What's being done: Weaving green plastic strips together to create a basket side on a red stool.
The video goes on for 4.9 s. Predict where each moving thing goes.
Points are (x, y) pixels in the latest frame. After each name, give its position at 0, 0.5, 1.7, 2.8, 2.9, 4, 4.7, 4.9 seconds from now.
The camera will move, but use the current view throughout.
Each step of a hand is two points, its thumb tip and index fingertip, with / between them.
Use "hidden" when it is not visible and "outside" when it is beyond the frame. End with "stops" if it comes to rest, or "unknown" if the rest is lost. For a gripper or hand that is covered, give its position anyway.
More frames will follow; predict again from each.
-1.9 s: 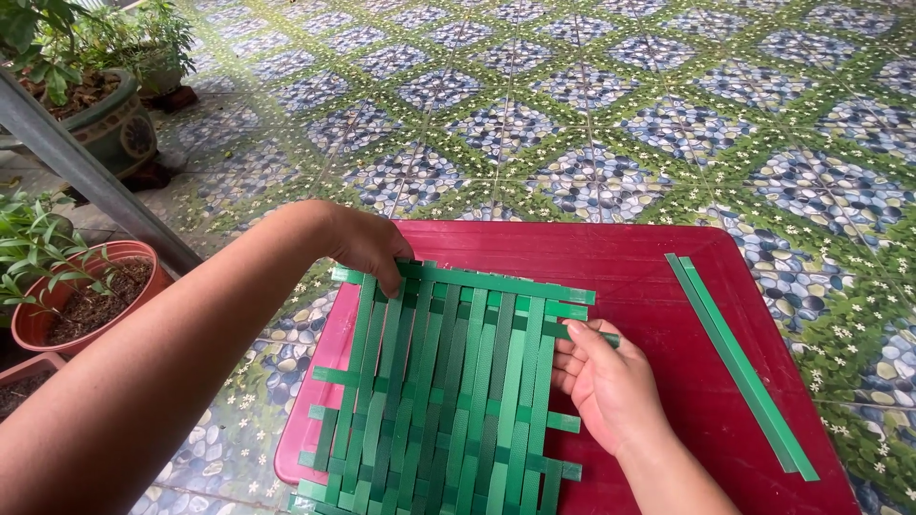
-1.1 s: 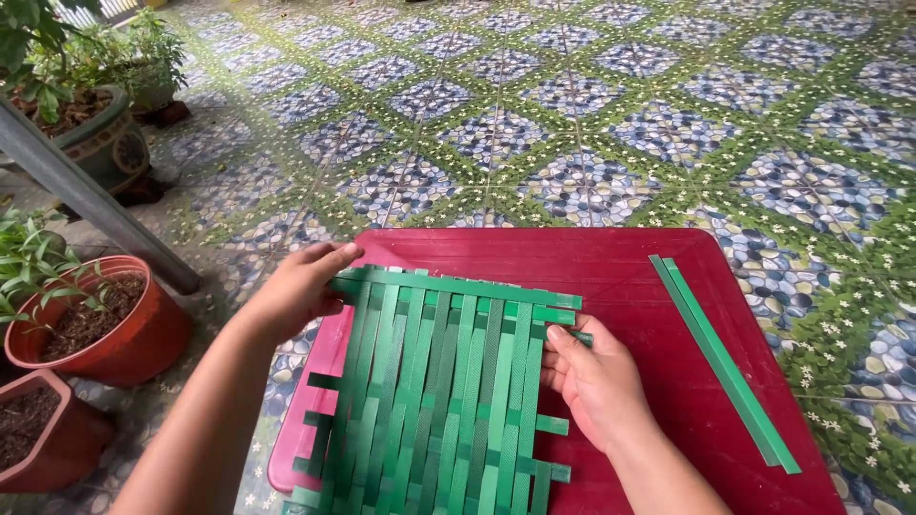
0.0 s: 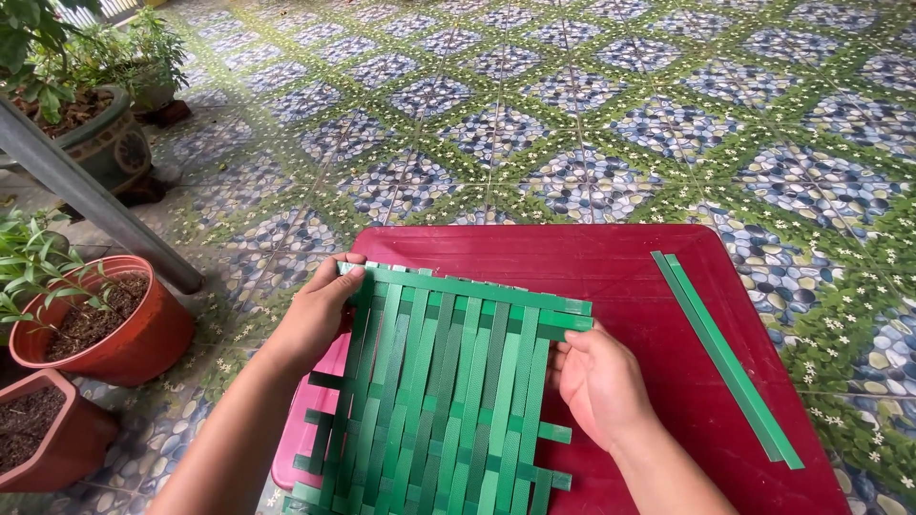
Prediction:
woven green plastic strip panel: (441, 402) (438, 403) (515, 396) (522, 328) stops
left hand: (358, 268)/(366, 268) (348, 284)/(346, 280) (416, 299)/(421, 294) (374, 281)/(382, 271) (375, 289)/(384, 284) (381, 315)/(385, 319) (388, 324)/(383, 334) (387, 323)/(385, 333)
right hand: (569, 335)/(552, 319) (577, 330)/(559, 333) (634, 307)/(632, 306) (716, 292)/(706, 276) (707, 301)/(694, 288) (695, 329)/(681, 320) (691, 334)/(683, 329) (691, 333)/(681, 329)

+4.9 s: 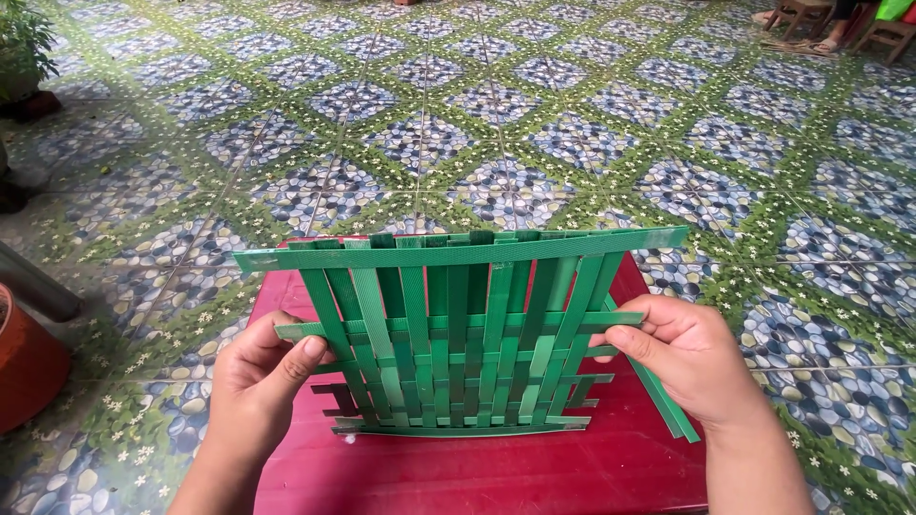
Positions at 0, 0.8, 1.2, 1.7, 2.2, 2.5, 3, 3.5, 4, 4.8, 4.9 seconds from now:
woven green plastic strip panel: (461, 346) (462, 352) (460, 361) (461, 366) (466, 368) (456, 334) (473, 342) (469, 326) (466, 344) (455, 351) (456, 351)
left hand: (318, 345)/(315, 355) (294, 323)/(311, 323) (289, 325)/(307, 319) (316, 346)/(320, 323) (322, 351)/(319, 319) (320, 353)/(317, 335) (355, 388)/(371, 368) (311, 397)/(379, 371) (343, 439)/(358, 420) (353, 427)/(360, 402) (352, 419)/(358, 393)
right hand: (612, 334)/(603, 331) (628, 312)/(608, 301) (633, 302)/(618, 288) (649, 293)/(630, 276) (656, 294)/(637, 271) (639, 284)/(624, 277) (616, 296)/(601, 279) (585, 327)/(590, 328) (619, 404)/(569, 373) (578, 445)/(568, 417) (577, 444)/(568, 420)

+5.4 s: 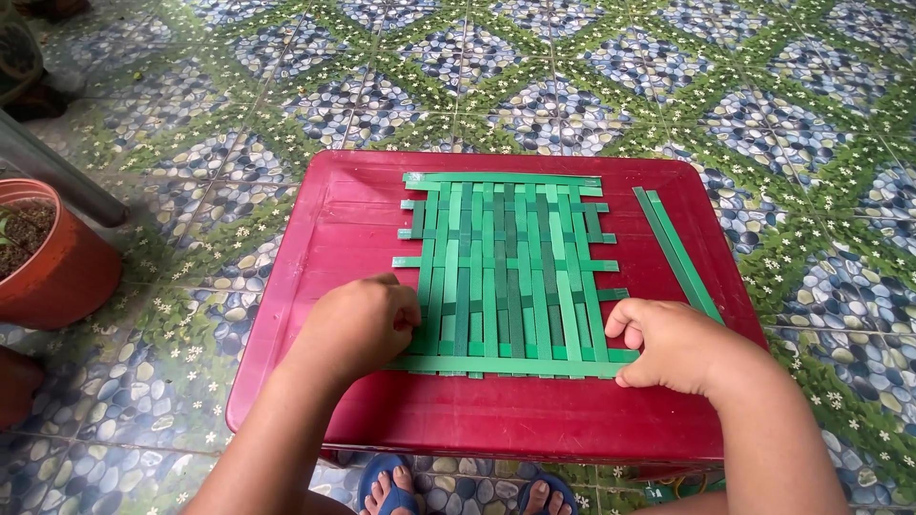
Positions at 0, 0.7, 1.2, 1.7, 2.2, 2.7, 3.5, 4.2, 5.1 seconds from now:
bright green plastic strip: (694, 275) (694, 275) (694, 275) (694, 275) (698, 290) (687, 291) (733, 243) stops
left hand: (391, 325)/(407, 329) (409, 331)/(403, 323) (407, 334)/(413, 316) (454, 328)/(454, 300) (464, 329)/(463, 308) (464, 329)/(463, 308) (467, 330)/(468, 309) (455, 318)/(463, 301) (481, 332)/(483, 318)
right hand: (621, 383)/(613, 343) (620, 382)/(612, 348) (626, 387)/(617, 348) (687, 289)/(688, 280) (692, 312)/(705, 302) (697, 314)/(699, 304) (716, 273)/(724, 249) (714, 250)/(716, 246) (711, 254)/(711, 247)

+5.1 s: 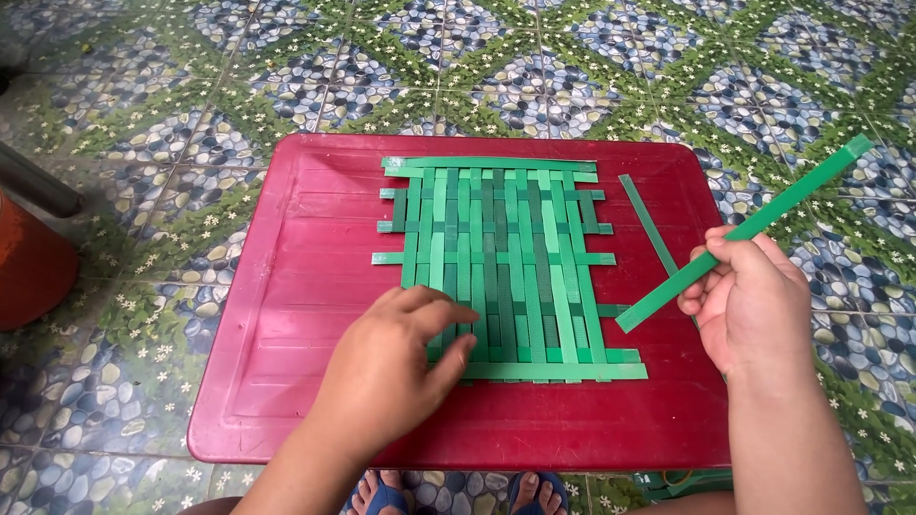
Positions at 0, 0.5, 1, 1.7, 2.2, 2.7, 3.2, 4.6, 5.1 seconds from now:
woven green plastic strip panel: (497, 265) (496, 266) (486, 266) (472, 272) (472, 272) (473, 269) (473, 269) (462, 267) (459, 269)
bright green plastic strip: (743, 235) (745, 234) (740, 234) (696, 249) (599, 308) (527, 331) (555, 358) (634, 218) (687, 240)
left hand: (467, 339)/(469, 322) (475, 377)/(487, 356) (447, 377)/(460, 354) (532, 455)/(521, 461) (570, 451)/(594, 440) (550, 433)/(572, 420) (546, 430)/(575, 415) (504, 357)/(491, 372) (510, 368)/(507, 378)
right hand: (713, 246)/(713, 239) (717, 243)/(717, 235) (715, 244)/(712, 236) (672, 248)/(632, 266) (586, 299)/(567, 343) (578, 396)/(588, 390) (591, 410)/(581, 398) (619, 283)/(589, 297) (584, 289)/(593, 291)

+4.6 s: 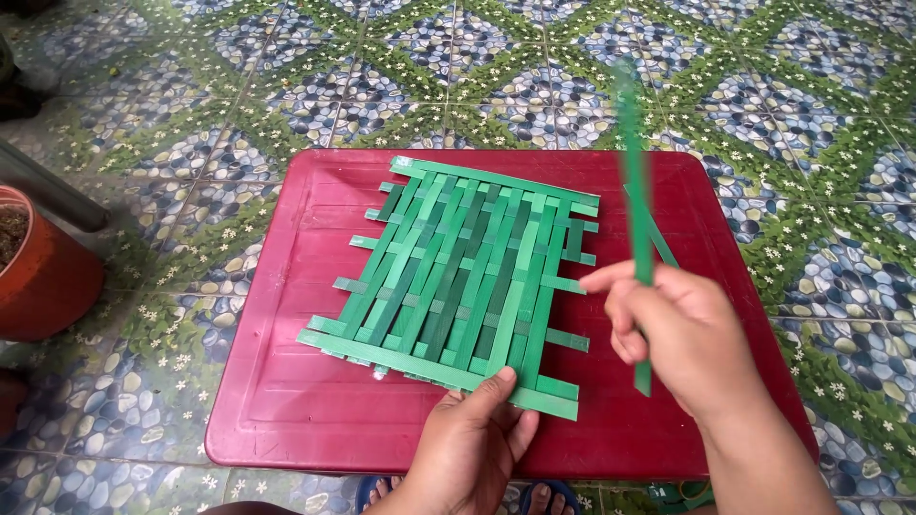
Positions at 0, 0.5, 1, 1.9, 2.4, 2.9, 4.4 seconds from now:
bright green plastic strip: (635, 229) (687, 250) (541, 292) (519, 298) (514, 291) (693, 207) (676, 201)
left hand: (509, 367)/(497, 381) (515, 377)/(513, 388) (516, 375)/(493, 392) (518, 378)/(508, 386) (513, 372)/(498, 381) (513, 380)/(511, 375) (518, 385)/(507, 401)
right hand: (622, 293)/(592, 307) (587, 298)/(596, 301) (552, 361)/(560, 341) (552, 334)/(596, 360) (547, 329)/(586, 361) (638, 281)/(603, 309) (543, 338)/(574, 329)

